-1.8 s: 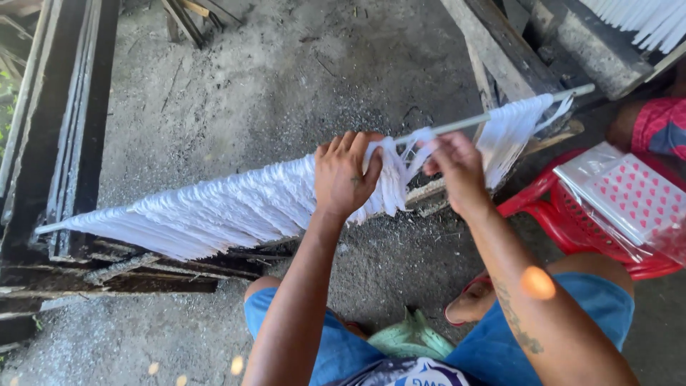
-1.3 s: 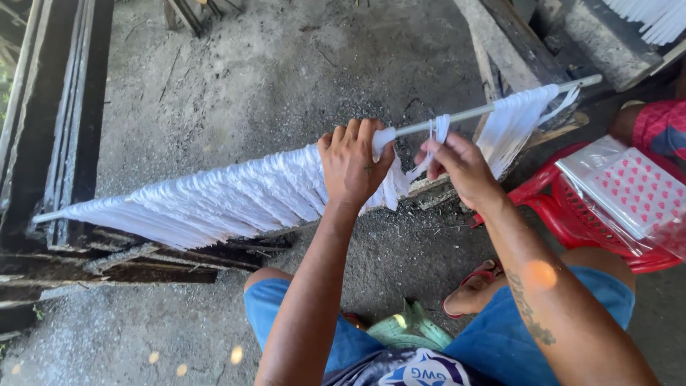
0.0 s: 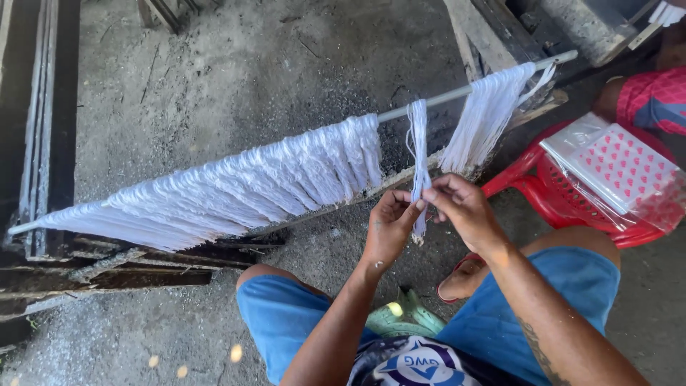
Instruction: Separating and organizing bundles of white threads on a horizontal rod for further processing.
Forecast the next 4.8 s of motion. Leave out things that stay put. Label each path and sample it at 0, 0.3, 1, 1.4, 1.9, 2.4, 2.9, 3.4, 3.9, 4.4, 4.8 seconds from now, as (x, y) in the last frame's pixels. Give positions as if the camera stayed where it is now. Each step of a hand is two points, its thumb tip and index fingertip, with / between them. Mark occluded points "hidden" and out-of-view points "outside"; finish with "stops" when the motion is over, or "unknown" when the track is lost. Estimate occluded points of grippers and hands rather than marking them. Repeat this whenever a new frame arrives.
white thread bundle: (420, 161) (417, 159) (415, 165) (416, 164) (421, 164) (424, 158) (421, 154) (415, 160) (420, 157) (351, 218) (365, 218)
left hand: (421, 203)/(416, 203) (407, 195)/(401, 188) (415, 199)/(416, 194) (417, 203)/(421, 204) (408, 200)/(412, 198) (411, 192)/(411, 188) (397, 199)/(407, 208) (409, 215)/(409, 217) (399, 219)/(407, 234) (370, 292)/(376, 299) (350, 217)/(368, 210)
right hand: (427, 193)/(427, 187) (439, 194)/(434, 198) (428, 232)/(423, 234) (439, 221)/(432, 207) (431, 196)/(435, 200) (450, 190)/(451, 191) (457, 176)/(458, 189) (408, 205)/(408, 201) (449, 193)/(445, 196) (358, 261)/(350, 271) (376, 278)/(367, 287)

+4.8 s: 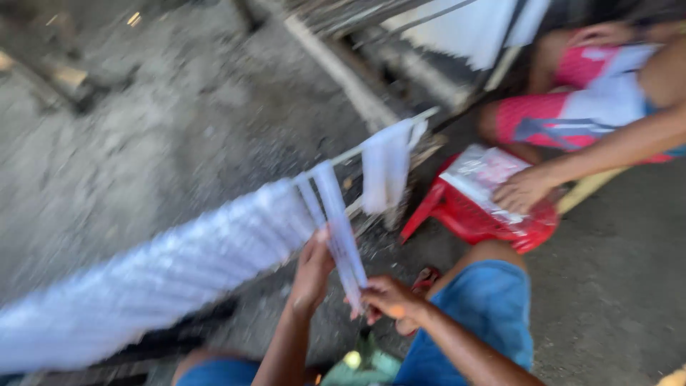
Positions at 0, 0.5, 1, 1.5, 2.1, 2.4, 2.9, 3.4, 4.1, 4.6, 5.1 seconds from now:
white thread bundle: (339, 234) (388, 174) (380, 166) (386, 172) (438, 149) (479, 123) hidden hidden hidden hidden hidden
white thread bundle: hidden hidden hidden hidden hidden hidden (341, 162) (355, 148) (372, 145) (379, 157) (387, 179)
left hand: (324, 233)/(342, 225) (404, 203)/(407, 206) (365, 200)/(375, 202) (397, 207)/(407, 204) (396, 261)/(399, 244) (370, 248)/(374, 235) (317, 142)/(320, 127) (321, 145)/(334, 126) (332, 141)/(325, 133) (336, 148)/(322, 131) (375, 200)/(373, 180)
right hand: (355, 292)/(347, 301) (406, 196)/(401, 186) (426, 206)/(421, 203) (412, 269)/(409, 266) (451, 170)/(444, 182) (500, 156)/(488, 164) (427, 217)/(422, 211) (368, 137)/(362, 131) (382, 129)/(381, 122) (378, 180)/(374, 189) (391, 240)/(391, 248)

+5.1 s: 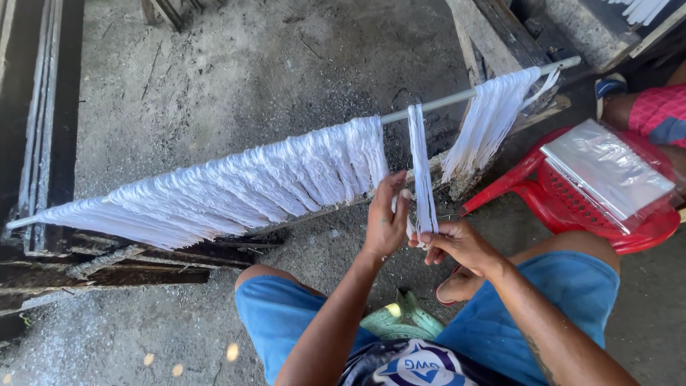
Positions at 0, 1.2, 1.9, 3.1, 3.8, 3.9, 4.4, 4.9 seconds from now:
white thread bundle: (421, 172) (409, 165) (412, 170) (416, 159) (406, 168) (406, 167) (411, 169) (415, 165)
left hand: (404, 193)/(403, 173) (409, 206)/(410, 205) (431, 208)/(431, 212) (385, 211)/(390, 204) (382, 209)/(379, 209) (371, 205)/(382, 201) (405, 217)/(405, 209) (408, 211)/(404, 212)
right hand: (417, 235)/(416, 242) (447, 195)/(442, 197) (424, 250)/(419, 251) (445, 179)/(451, 201) (417, 204)/(419, 208) (420, 206)/(421, 209) (424, 213)/(423, 211) (439, 211)/(434, 207)

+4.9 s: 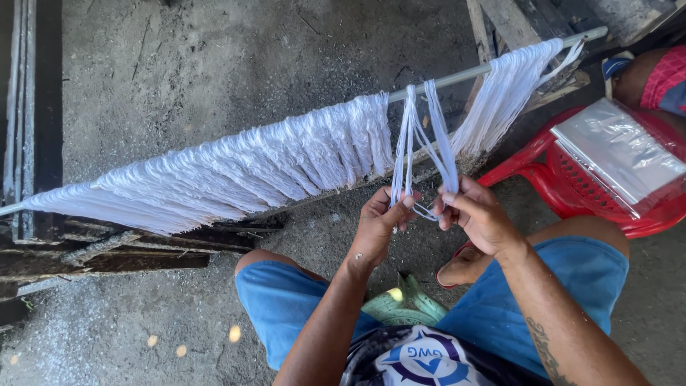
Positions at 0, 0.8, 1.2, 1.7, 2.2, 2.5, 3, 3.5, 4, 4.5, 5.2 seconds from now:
white thread bundle: (422, 148) (412, 152) (433, 141) (417, 151) (427, 143) (416, 153) (414, 153) (419, 158) (533, 110) hidden hidden
white thread bundle: hidden hidden hidden hidden hidden hidden hidden hidden (380, 133) (379, 131) (411, 128)
left hand: (412, 196)/(409, 197) (401, 210)/(407, 212) (390, 215)/(391, 206) (395, 210)/(401, 208) (387, 219)/(394, 217) (398, 221)/(394, 219) (403, 225)/(401, 224) (428, 237)/(431, 246) (359, 205)/(360, 212) (367, 108)/(367, 98) (366, 106)/(364, 92)
right hand: (445, 196)/(440, 192) (408, 200)/(410, 203) (446, 184)/(449, 186) (409, 202)/(413, 203) (432, 188)/(430, 190) (405, 208)/(406, 205) (409, 210)/(403, 209) (419, 209)/(412, 215) (557, 152)/(552, 153) (383, 116)/(383, 111) (407, 146)/(401, 156)

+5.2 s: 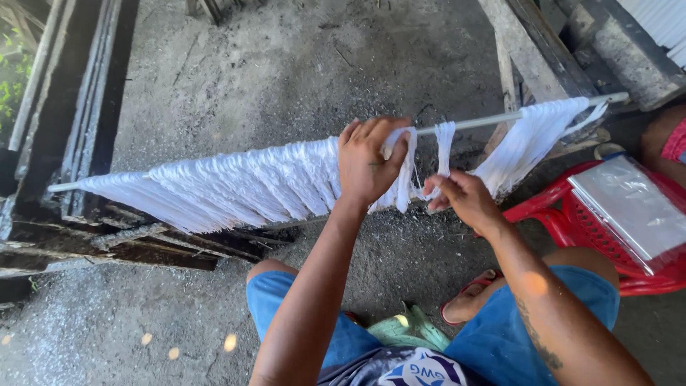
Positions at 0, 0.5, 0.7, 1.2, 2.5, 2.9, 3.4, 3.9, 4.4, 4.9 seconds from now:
white thread bundle: (443, 161) (441, 180) (439, 175) (438, 175) (440, 183) (443, 184) (446, 179) (440, 185) stops
left hand: (408, 136)/(408, 123) (442, 203)/(444, 194) (440, 212)/(437, 205) (424, 210)/(415, 214) (449, 219)/(442, 210) (440, 220)/(448, 231) (416, 220)/(428, 220) (431, 237)/(423, 233) (411, 233)/(412, 233) (425, 255)/(429, 243)
right hand: (436, 176)/(429, 185) (428, 256)/(426, 256) (453, 237)/(448, 227) (465, 207)/(461, 210) (439, 287)/(433, 283) (437, 216)/(436, 207) (468, 212)/(457, 218) (427, 234)/(425, 229) (454, 224)/(454, 232) (434, 232)/(427, 240)

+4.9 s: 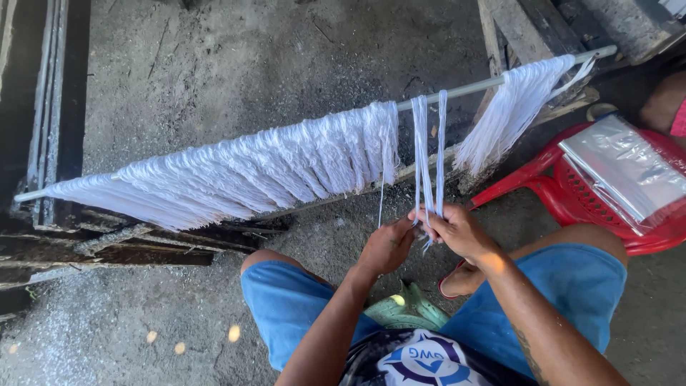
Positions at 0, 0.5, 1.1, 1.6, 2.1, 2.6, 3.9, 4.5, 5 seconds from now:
white thread bundle: (429, 161) (430, 172) (425, 159) (432, 159) (433, 156) (433, 161) (419, 165) (489, 148) hidden
left hand: (415, 234)/(419, 222) (428, 181)/(439, 171) (416, 196)/(428, 208) (424, 191)/(433, 187) (421, 198)/(425, 196) (410, 190)/(418, 192) (411, 207)/(416, 202) (417, 252)/(422, 241) (366, 133)/(369, 120)
right hand: (421, 211)/(416, 219) (426, 248)/(420, 258) (416, 188)/(413, 182) (428, 200)/(425, 204) (431, 200)/(434, 192) (436, 206)/(432, 213) (467, 189)/(460, 188) (507, 191)/(507, 191) (464, 181)/(458, 169)

